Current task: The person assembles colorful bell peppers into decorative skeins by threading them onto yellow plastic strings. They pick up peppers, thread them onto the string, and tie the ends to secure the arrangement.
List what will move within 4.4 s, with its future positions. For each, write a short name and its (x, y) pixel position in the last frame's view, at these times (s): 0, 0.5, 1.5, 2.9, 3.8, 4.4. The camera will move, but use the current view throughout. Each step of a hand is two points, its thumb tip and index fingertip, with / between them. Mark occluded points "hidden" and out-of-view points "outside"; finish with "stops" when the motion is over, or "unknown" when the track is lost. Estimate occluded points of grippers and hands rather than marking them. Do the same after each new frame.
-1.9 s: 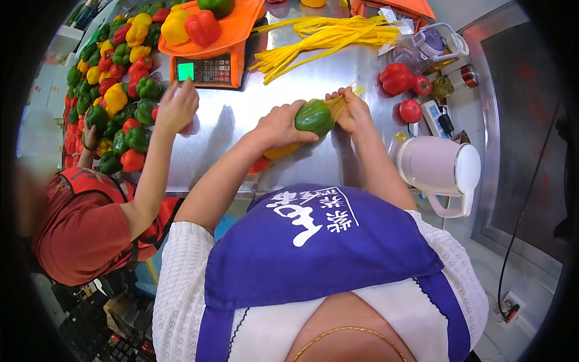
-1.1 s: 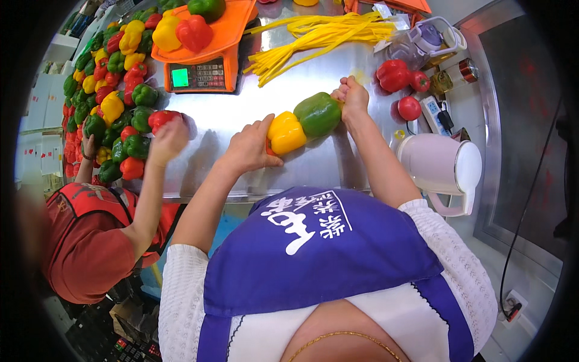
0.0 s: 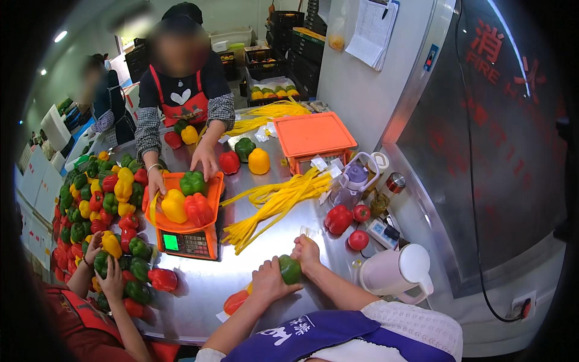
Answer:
net pack of three bell peppers: (262, 285) (260, 291) (274, 287) (276, 299) (278, 296) (270, 296)
left hand: (300, 287)/(278, 262) (297, 279)/(288, 259) (286, 299)/(264, 264) (282, 285)/(281, 279) (283, 280)/(281, 277) (284, 288)/(278, 282)
right hand: (299, 236)/(295, 243) (303, 238)/(299, 244) (309, 216)/(306, 229) (302, 261)/(299, 267) (295, 272)/(290, 261) (290, 272)/(288, 269)

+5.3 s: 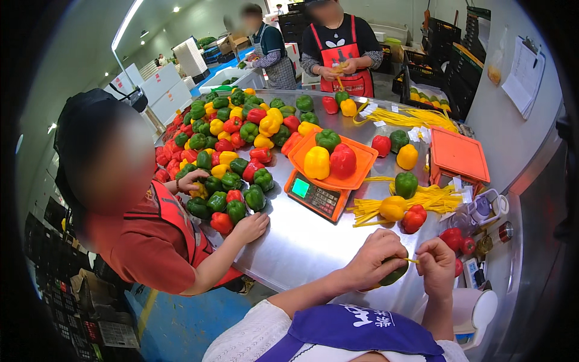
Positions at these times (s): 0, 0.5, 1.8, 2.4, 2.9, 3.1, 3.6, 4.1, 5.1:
net pack of three bell peppers: (388, 273) (388, 270) (388, 260) (379, 251) (377, 265) (379, 264) (380, 267) (382, 270) (380, 273)
left hand: (402, 262)/(402, 258) (400, 256)/(401, 250) (403, 248)/(395, 247) (392, 228)/(388, 230) (388, 247)/(384, 242) (385, 247)/(382, 239) (386, 247)/(388, 240) (389, 246)/(390, 240) (384, 247)/(390, 243)
right hand: (417, 256)/(419, 251) (417, 250)/(419, 239) (413, 246)/(418, 244) (394, 258)/(394, 236) (396, 246)/(398, 235) (396, 243)/(399, 240) (397, 246)/(401, 245) stops

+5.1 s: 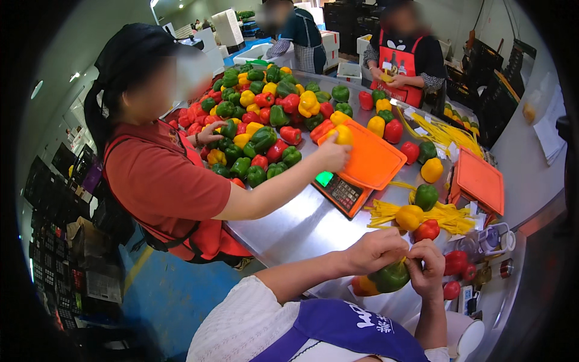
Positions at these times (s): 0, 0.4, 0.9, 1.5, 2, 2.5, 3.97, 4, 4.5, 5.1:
net pack of three bell peppers: (380, 280) (380, 279) (370, 282) (360, 280) (369, 272) (365, 254) (487, 175) stops
yellow mesh bag with white label: hidden hidden hidden hidden hidden hidden (431, 219) (433, 219) (465, 181) (362, 250)
left hand: (399, 255)/(405, 253) (399, 257)/(402, 254) (398, 261)/(406, 258) (396, 258)/(400, 254) (395, 265)/(403, 240) (393, 243)/(391, 218) (373, 260)/(375, 257) (373, 260)/(375, 258) (388, 248)/(393, 244) (380, 213)/(386, 208)
right hand: (407, 259)/(411, 256) (409, 259)/(413, 257) (412, 250)/(419, 245) (405, 257)/(412, 248) (420, 241)/(423, 246) (417, 242)/(421, 226) (458, 214)/(458, 213) (461, 211)/(461, 210) (466, 197)/(468, 198) (363, 298)/(365, 295)

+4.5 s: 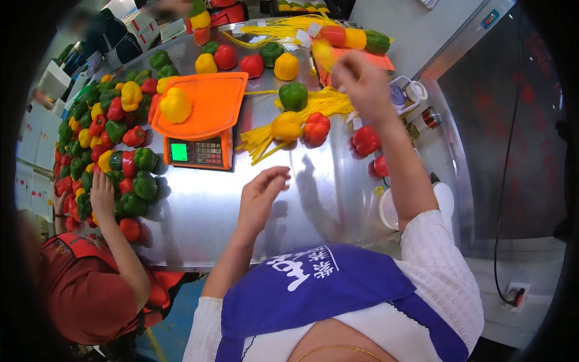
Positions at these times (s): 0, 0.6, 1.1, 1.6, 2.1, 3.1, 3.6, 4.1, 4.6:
yellow mesh bag with white label: (324, 56) (260, 194) (286, 236) (285, 223) (290, 208) (293, 191) (306, 181) (311, 186) (310, 180)
left hand: (280, 178)/(285, 169) (244, 151)/(247, 140) (293, 198)/(297, 197) (288, 196)/(287, 190) (269, 170)/(273, 174) (277, 162)/(283, 161) (290, 168)/(294, 170) (298, 182)/(299, 180) (303, 174)/(302, 175)
right hand: (336, 72)/(339, 72) (304, 230)/(304, 225) (295, 192)/(296, 184) (305, 188)/(304, 186) (309, 191)/(304, 186) (313, 180)/(307, 179) (330, 159)/(331, 161) (330, 160)/(325, 158) (332, 151)/(330, 150)

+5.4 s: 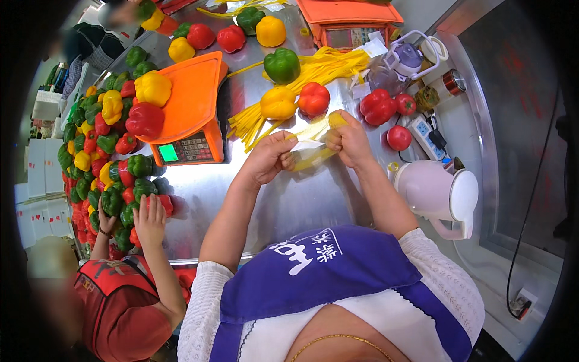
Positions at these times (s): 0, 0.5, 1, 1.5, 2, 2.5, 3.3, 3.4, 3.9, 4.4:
yellow mesh bag with white label: (313, 149) (324, 99) (332, 137) (329, 136) (287, 102) (283, 104) (278, 45) (276, 46) (289, 54) (288, 57)
red bell pepper: (313, 100) (313, 100) (333, 129) (328, 134) (285, 96) (283, 99) (271, 27) (269, 29) (282, 34) (283, 39)
yellow bell pepper: (278, 103) (278, 103) (278, 103) (278, 103) (278, 103) (273, 113) (277, 54) (276, 56) (288, 60) (284, 64)
left hand: (296, 138)/(294, 139) (314, 98)/(307, 91) (309, 123)/(311, 130) (308, 118)/(308, 130) (264, 82)/(266, 91) (257, 86)/(258, 93) (261, 39)/(267, 45) (262, 43)/(266, 49) (271, 55)/(275, 56) (267, 68)/(270, 76)
right hand: (332, 124)/(331, 119) (334, 97)/(326, 88) (346, 117)/(342, 116) (338, 111)/(331, 112) (297, 84)/(295, 86) (297, 85)/(289, 88) (290, 32)/(294, 36) (291, 36)/(296, 40) (301, 51)/(297, 58) (302, 57)/(300, 61)

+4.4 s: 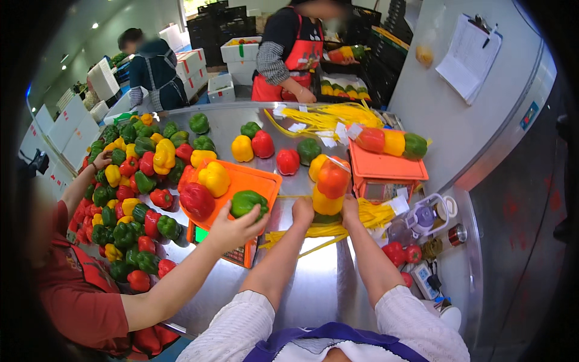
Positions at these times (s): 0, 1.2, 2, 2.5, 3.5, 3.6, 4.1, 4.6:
yellow mesh bag with white label: (330, 192) (359, 306) (320, 333) (313, 353) (314, 303) (313, 300) (311, 298) (318, 293)
red bell pepper: (334, 177) (356, 359) hidden hidden (278, 325) (277, 322) (278, 312) (272, 303)
yellow bell pepper: (327, 200) outside outside outside (308, 315) (310, 310) (308, 307) (308, 305)
green bell pepper: (327, 216) hidden hidden outside (329, 320) (332, 320) (333, 320) (322, 325)
left hand: (311, 196)/(310, 203) (341, 287)/(338, 282) (338, 316)/(358, 288) (348, 329)/(360, 332) (321, 318)/(316, 281) (309, 323)/(306, 284) (296, 305)/(290, 275) (322, 309)/(310, 282)
right hand: (342, 195)/(339, 197) (389, 257)/(389, 252) (354, 325)/(355, 329) (319, 325)/(310, 318) (362, 258)/(355, 264) (363, 257)/(357, 263) (365, 256)/(359, 263) (366, 253)/(364, 260)

